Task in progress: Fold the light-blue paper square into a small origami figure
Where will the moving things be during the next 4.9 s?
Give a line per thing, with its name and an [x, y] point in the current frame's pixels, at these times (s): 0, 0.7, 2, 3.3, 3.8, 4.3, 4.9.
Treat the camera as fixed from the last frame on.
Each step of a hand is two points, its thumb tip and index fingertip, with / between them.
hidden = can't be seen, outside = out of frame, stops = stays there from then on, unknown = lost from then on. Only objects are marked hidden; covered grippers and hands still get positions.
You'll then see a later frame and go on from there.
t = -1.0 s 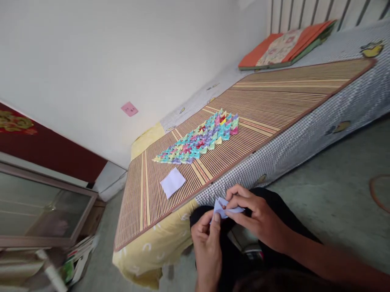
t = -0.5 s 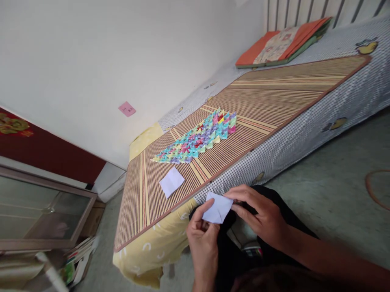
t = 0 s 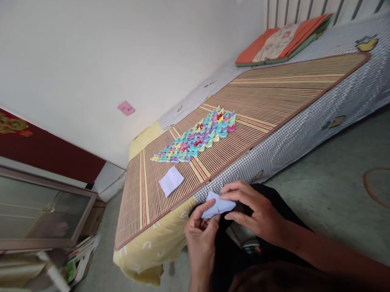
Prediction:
light-blue origami paper: [218, 206] [222, 209] [225, 208] [227, 209] [227, 210] [228, 210] [227, 216]
left hand: [220, 212]/[214, 202] [221, 210]/[231, 211] [223, 210]/[228, 220] [222, 211]/[220, 218] [224, 210]/[223, 220] [224, 209]/[220, 218] [240, 215]/[237, 225]
right hand: [227, 210]/[222, 202] [226, 206]/[230, 212] [226, 203]/[230, 210] [227, 203]/[232, 210] [229, 203]/[233, 207] [227, 200]/[231, 204] [230, 207]/[231, 206]

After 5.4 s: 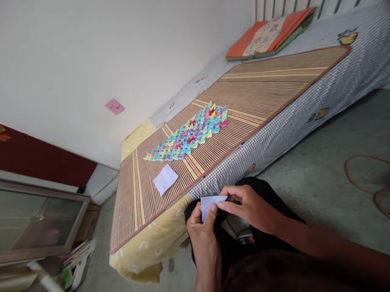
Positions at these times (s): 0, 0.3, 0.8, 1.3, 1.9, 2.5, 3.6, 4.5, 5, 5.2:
light-blue origami paper: [210, 205] [211, 205] [211, 205] [218, 212] [223, 216] [218, 208] [229, 219] [213, 204] stops
left hand: [214, 204]/[215, 204] [214, 204]/[216, 202] [216, 204]/[219, 205] [228, 210]/[226, 220] [235, 218]/[231, 220] [225, 211]/[227, 220] [227, 213]/[223, 226] [211, 205]/[212, 215] stops
right hand: [219, 204]/[222, 210] [218, 205]/[222, 208] [223, 196]/[231, 210] [219, 201]/[226, 209] [219, 208]/[227, 214] [229, 193]/[246, 202] [219, 213]/[227, 215] [221, 197]/[226, 202] [225, 201]/[225, 206] [223, 200]/[224, 206]

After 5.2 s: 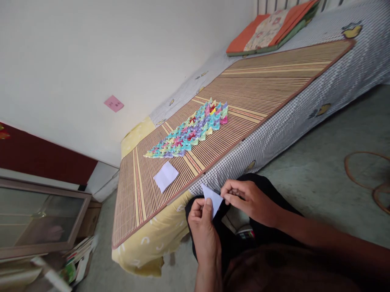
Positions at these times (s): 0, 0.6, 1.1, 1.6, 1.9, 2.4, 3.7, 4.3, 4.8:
light-blue origami paper: [213, 199] [212, 198] [213, 199] [215, 205] [218, 204] [216, 202] [209, 208] [215, 207] [221, 210]
left hand: [210, 198]/[211, 207] [210, 199]/[213, 206] [220, 199]/[221, 202] [220, 203]/[221, 208] [225, 203]/[228, 211] [206, 201]/[219, 204] [212, 206]/[203, 192] [213, 210]/[211, 208] [215, 208]/[219, 211]
right hand: [224, 195]/[225, 201] [221, 201]/[226, 203] [221, 201]/[228, 205] [209, 201]/[216, 203] [212, 189]/[221, 204] [218, 193]/[226, 200] [217, 212]/[216, 200] [224, 200]/[216, 203] [215, 195]/[216, 201]

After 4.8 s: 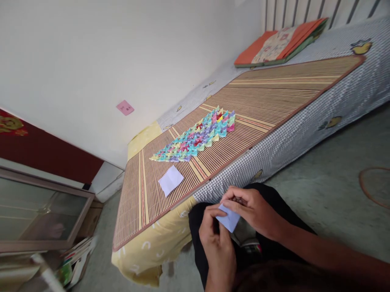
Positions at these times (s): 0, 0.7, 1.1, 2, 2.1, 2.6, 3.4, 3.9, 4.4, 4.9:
light-blue origami paper: [229, 217] [225, 210] [227, 211] [230, 214] [232, 213] [226, 210] [219, 205] [227, 204] [229, 209] [233, 214]
left hand: [222, 215]/[227, 218] [233, 210]/[242, 214] [232, 212]/[241, 216] [235, 210]/[249, 225] [231, 212]/[249, 223] [217, 208]/[232, 226] [214, 203]/[214, 210] [222, 204]/[224, 212] [226, 208]/[217, 200] [227, 210]/[224, 212]
right hand: [223, 201]/[224, 208] [226, 203]/[230, 210] [225, 200]/[232, 213] [227, 201]/[233, 215] [228, 201]/[233, 216] [230, 202]/[231, 207] [232, 205]/[235, 204] [233, 198]/[236, 205] [230, 200]/[235, 209] [233, 206]/[242, 215]

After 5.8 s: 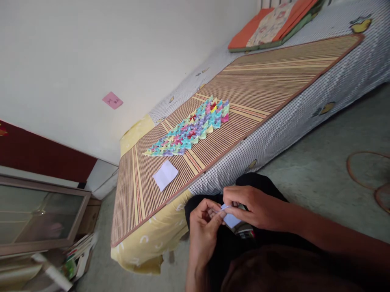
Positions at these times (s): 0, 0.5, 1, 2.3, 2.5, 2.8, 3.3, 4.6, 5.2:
light-blue origami paper: [230, 216] [227, 215] [229, 217] [214, 207] [215, 209] [217, 211] [215, 209] [226, 212] [225, 212]
left hand: [227, 208]/[223, 215] [237, 214]/[230, 220] [238, 216]/[232, 221] [215, 213]/[213, 200] [213, 214]/[212, 201] [219, 218]/[217, 202] [216, 213]/[214, 207] [218, 207]/[220, 213] [218, 208]/[220, 216]
right hand: [228, 207]/[235, 214] [227, 209]/[229, 211] [223, 207]/[234, 214] [225, 203]/[222, 204] [224, 212]/[220, 205] [226, 208]/[223, 207] [224, 209]/[219, 210] [226, 203]/[229, 208] [225, 204]/[229, 210]

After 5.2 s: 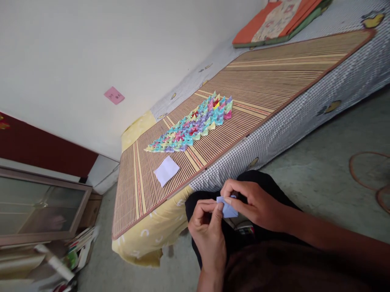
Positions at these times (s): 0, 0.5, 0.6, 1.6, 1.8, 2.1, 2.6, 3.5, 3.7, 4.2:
light-blue origami paper: [227, 207] [230, 212] [233, 214] [232, 209] [220, 197] [220, 196] [225, 196] [220, 196] [218, 199] [216, 200]
left hand: [219, 203]/[222, 210] [220, 204]/[218, 211] [223, 204]/[219, 208] [226, 205]/[227, 214] [218, 201]/[219, 209] [219, 201]/[221, 208] [221, 202]/[224, 204] [215, 198]/[216, 197] [211, 200]/[213, 199] [209, 206]/[210, 202]
right hand: [227, 199]/[230, 205] [229, 203]/[233, 208] [229, 204]/[233, 210] [221, 199]/[230, 203] [220, 205]/[229, 211] [223, 200]/[234, 208] [222, 197]/[232, 205] [223, 195]/[228, 203] [225, 194]/[223, 200] [226, 201]/[220, 199]

